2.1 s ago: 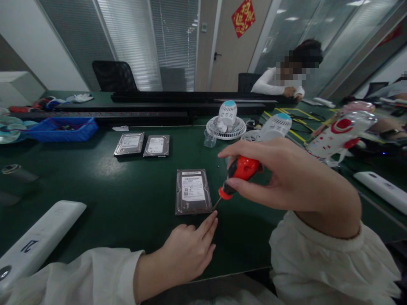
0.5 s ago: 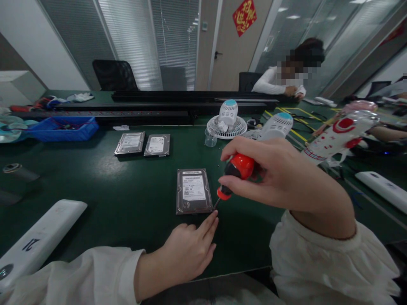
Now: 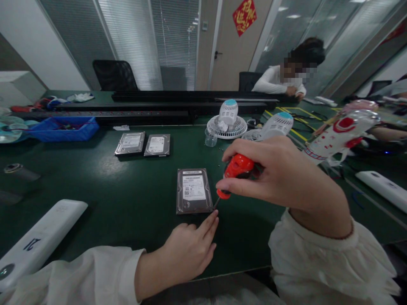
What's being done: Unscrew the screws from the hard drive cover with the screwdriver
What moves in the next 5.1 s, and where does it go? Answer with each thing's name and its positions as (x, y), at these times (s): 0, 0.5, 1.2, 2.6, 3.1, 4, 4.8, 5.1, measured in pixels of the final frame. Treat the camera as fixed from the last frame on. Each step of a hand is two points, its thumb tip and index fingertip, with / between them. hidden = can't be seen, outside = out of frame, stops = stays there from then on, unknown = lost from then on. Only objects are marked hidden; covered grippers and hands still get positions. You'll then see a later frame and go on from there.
red and black screwdriver: (233, 174) (233, 172) (249, 182) (220, 190) stops
left hand: (212, 244)/(217, 219) (212, 245)/(218, 219) (209, 245)/(216, 221) (211, 244)/(215, 223) (211, 245)/(215, 223) (211, 244)/(216, 221) (211, 245)/(210, 230) (211, 245)/(209, 232)
right hand: (214, 181)/(229, 168) (220, 175)/(227, 166) (242, 189)/(251, 185) (208, 207)/(210, 208) (210, 209)/(212, 212) (214, 208)/(214, 215) (210, 209)/(212, 212) (208, 211)/(210, 211)

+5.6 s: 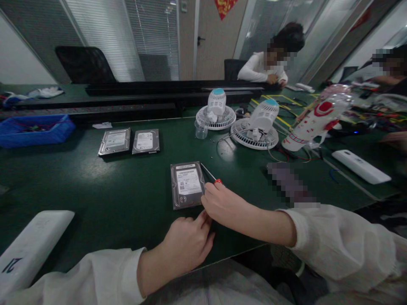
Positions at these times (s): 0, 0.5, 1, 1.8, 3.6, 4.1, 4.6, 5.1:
red and black screwdriver: (218, 182) (218, 182) (218, 182) (218, 182) (206, 145) (187, 155) (184, 158) (180, 157)
left hand: (211, 233)/(205, 225) (212, 233)/(205, 226) (211, 234)/(213, 211) (210, 234)/(215, 216) (183, 203)/(181, 196) (180, 203)/(182, 200) stops
right hand: (206, 202)/(208, 202) (206, 206)/(209, 204) (215, 181)/(221, 186) (229, 159)/(224, 159) (205, 157)/(195, 116) (185, 163)/(176, 131) (181, 168)/(168, 135) (186, 153)/(167, 134)

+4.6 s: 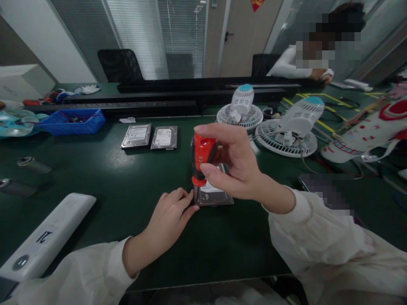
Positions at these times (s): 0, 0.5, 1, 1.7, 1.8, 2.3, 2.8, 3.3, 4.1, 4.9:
red and black screwdriver: (202, 159) (197, 160) (209, 164) (196, 164) (203, 165) (202, 163) (209, 167) (205, 166) (200, 163) (196, 161)
right hand: (199, 172)/(188, 133) (207, 155)/(188, 131) (200, 168)/(187, 133) (204, 165)/(181, 134) (197, 177)/(183, 137) (205, 170)/(182, 136) (204, 167)/(196, 136) (204, 172)/(188, 138) (210, 158)/(179, 124) (205, 163)/(190, 130)

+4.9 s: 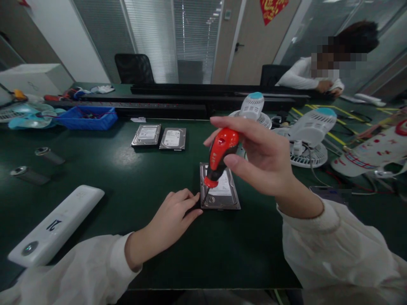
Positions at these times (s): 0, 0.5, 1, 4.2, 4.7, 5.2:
red and black screwdriver: (219, 159) (226, 160) (222, 159) (227, 169) (225, 169) (231, 168)
left hand: (198, 210)/(202, 205) (195, 208)/(203, 193) (196, 208)/(203, 194) unknown
right hand: (223, 163)/(211, 130) (216, 162)/(216, 137) (224, 164)/(205, 125) (227, 173)/(214, 146) (219, 178)/(211, 150) (225, 174)/(212, 145)

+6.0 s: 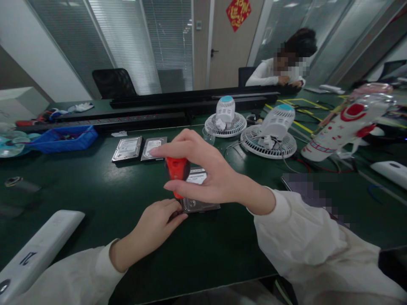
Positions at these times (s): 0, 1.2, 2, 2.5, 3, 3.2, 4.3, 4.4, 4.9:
red and black screwdriver: (177, 175) (184, 175) (180, 176) (169, 179) (173, 176) (178, 180) (182, 176) (180, 173) (176, 174)
right hand: (171, 178)/(150, 156) (168, 186)/(161, 157) (169, 180)/(158, 156) (176, 182)/(144, 154) (180, 172)/(147, 148) (171, 183)/(152, 159) (167, 186)/(167, 161) (165, 182)/(166, 159) (177, 179)/(152, 150)

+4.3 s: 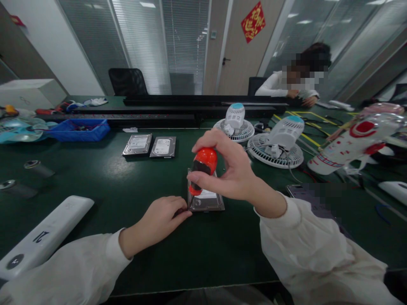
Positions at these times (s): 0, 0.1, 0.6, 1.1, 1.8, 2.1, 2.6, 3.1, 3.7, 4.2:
red and black screwdriver: (202, 171) (199, 169) (198, 168) (193, 169) (193, 170) (197, 172) (195, 169) (197, 167) (194, 174) (191, 173)
right hand: (187, 179)/(189, 156) (186, 175)/(187, 155) (199, 173)/(178, 145) (198, 172)/(176, 140) (199, 174)/(175, 144) (192, 180)/(176, 148) (195, 175)/(178, 148) (191, 171)/(181, 139) (183, 188)/(179, 154) (186, 183)/(173, 150)

